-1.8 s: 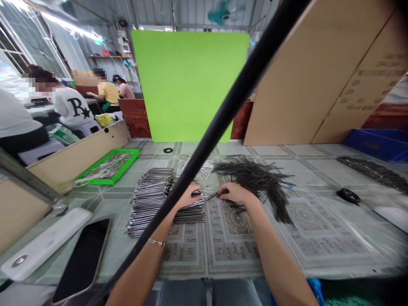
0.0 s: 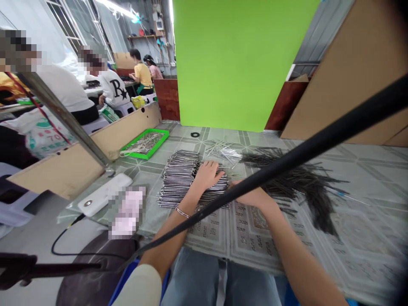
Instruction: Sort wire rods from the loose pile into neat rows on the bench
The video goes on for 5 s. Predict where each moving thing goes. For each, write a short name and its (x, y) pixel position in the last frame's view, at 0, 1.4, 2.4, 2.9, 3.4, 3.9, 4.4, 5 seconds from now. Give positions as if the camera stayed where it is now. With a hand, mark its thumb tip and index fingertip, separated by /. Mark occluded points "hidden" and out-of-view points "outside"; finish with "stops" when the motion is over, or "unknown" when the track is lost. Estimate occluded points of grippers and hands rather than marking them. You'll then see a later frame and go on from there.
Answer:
left hand: (223, 172)/(218, 172) (224, 169)/(219, 170) (226, 172)/(219, 171) (226, 171)/(219, 171) (225, 170)/(221, 174) (228, 173)/(230, 173) (193, 152)/(194, 141) (198, 152)/(198, 144)

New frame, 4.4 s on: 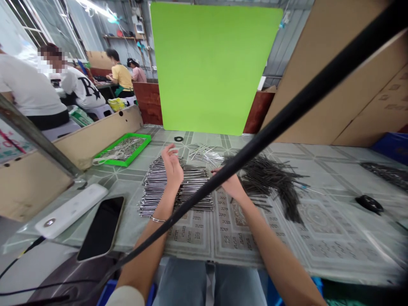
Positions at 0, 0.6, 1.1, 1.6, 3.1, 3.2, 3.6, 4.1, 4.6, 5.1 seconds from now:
thin silver metal rod: hidden hidden hidden hidden (195, 158) (196, 159) (197, 166) (203, 173) (195, 174) (194, 175)
left hand: (175, 157)/(175, 146) (179, 157)/(180, 148) (193, 161)/(194, 155) (198, 163)/(197, 158) (200, 161)/(203, 164) (199, 160)/(200, 166) (193, 159)/(200, 165) (191, 163)/(204, 172) (163, 157)/(180, 162) (162, 157)/(180, 162)
right hand: (213, 174)/(212, 174) (190, 192)/(188, 191) (190, 195)/(189, 193) unknown

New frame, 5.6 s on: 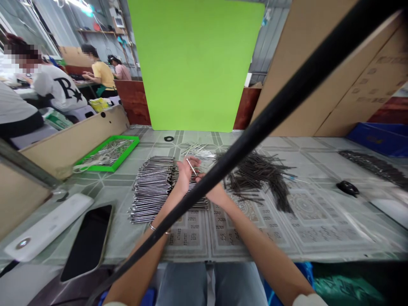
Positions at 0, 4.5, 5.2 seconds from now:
handful of thin black strips: hidden (255, 169) (236, 179)
left hand: (174, 160)/(194, 161) (234, 229)/(239, 219) (213, 192)/(219, 190)
right hand: (197, 179)/(194, 183) (261, 168)/(259, 161) (240, 184)/(238, 184)

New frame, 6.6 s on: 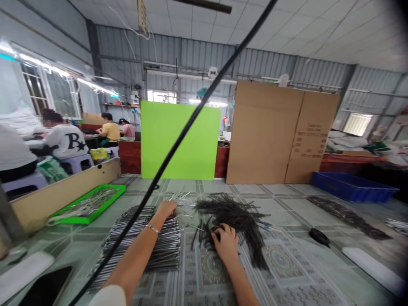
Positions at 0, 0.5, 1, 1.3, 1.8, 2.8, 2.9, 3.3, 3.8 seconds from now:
thin silver metal rod: hidden (186, 216) (182, 190) (181, 210) (189, 221) (198, 234) (198, 233) (197, 228) (195, 207)
left hand: (170, 213)/(173, 214) (183, 215)/(184, 216) (182, 193)/(185, 195) (183, 211)/(184, 212) (185, 222)/(188, 224) (194, 234)/(196, 235) (195, 234)/(201, 232) (187, 226)/(188, 209) (162, 207)/(162, 197)
right hand: (214, 234)/(213, 235) (213, 236)/(211, 236) (214, 234)/(212, 233) (221, 227)/(218, 226) (213, 229)/(211, 226) (202, 237)/(198, 236) (201, 237)/(197, 237) (200, 232)/(198, 231) (191, 205)/(191, 204)

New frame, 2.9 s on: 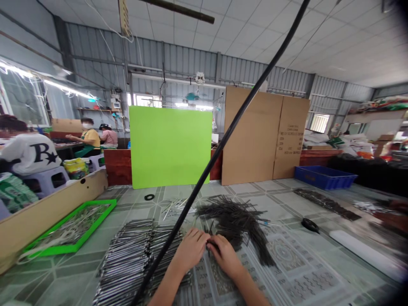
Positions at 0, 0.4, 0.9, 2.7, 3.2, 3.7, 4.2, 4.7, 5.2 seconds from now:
thin silver metal rod: (206, 240) (205, 235) (202, 214) hidden hidden hidden hidden hidden hidden
thin silver metal rod: hidden hidden hidden hidden hidden (205, 221) (216, 215) (216, 220) (193, 220)
left hand: (204, 242)/(209, 239) (196, 235)/(196, 217) (166, 218)/(165, 207) (179, 227)/(179, 227) (180, 219)/(183, 221) unknown
right hand: (210, 244)/(206, 244) (209, 239)/(206, 238) (199, 212)/(197, 211) (185, 236)/(188, 222) (207, 229)/(203, 230) (206, 220)/(204, 221) (221, 206)/(217, 208) (221, 206)/(215, 207) (199, 223)/(195, 221)

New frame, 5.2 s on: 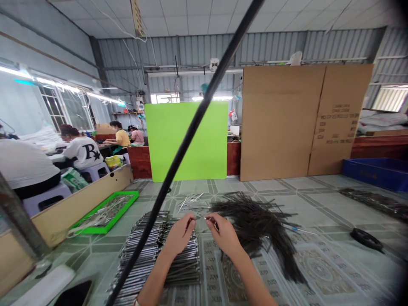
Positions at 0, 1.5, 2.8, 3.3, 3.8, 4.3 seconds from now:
thin silver metal rod: (203, 218) (200, 222) (200, 225) (202, 222) (198, 220) (196, 221)
left hand: (194, 220)/(196, 223) (192, 226)/(195, 217) (205, 233)/(198, 237) (202, 231)/(203, 222) (195, 222)/(197, 221) (176, 211)/(178, 212)
right hand: (209, 221)/(205, 219) (202, 226)/(200, 225) (201, 222)/(198, 224) (203, 222)/(201, 224) (206, 217)/(201, 222) (202, 221)/(202, 226)

